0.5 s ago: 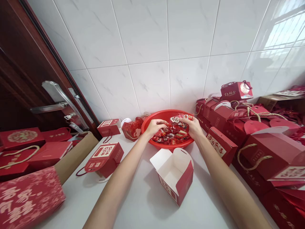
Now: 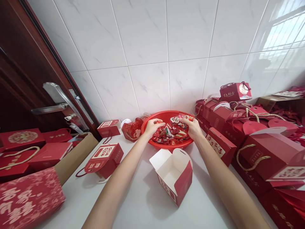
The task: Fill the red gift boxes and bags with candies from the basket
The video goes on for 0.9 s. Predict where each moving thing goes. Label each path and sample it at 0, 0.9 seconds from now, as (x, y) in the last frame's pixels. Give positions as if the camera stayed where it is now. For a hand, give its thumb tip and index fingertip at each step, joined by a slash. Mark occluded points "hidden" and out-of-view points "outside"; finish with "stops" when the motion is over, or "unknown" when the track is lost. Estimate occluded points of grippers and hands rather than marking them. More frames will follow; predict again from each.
left hand: (167, 123)/(163, 123) (169, 130)/(166, 128)

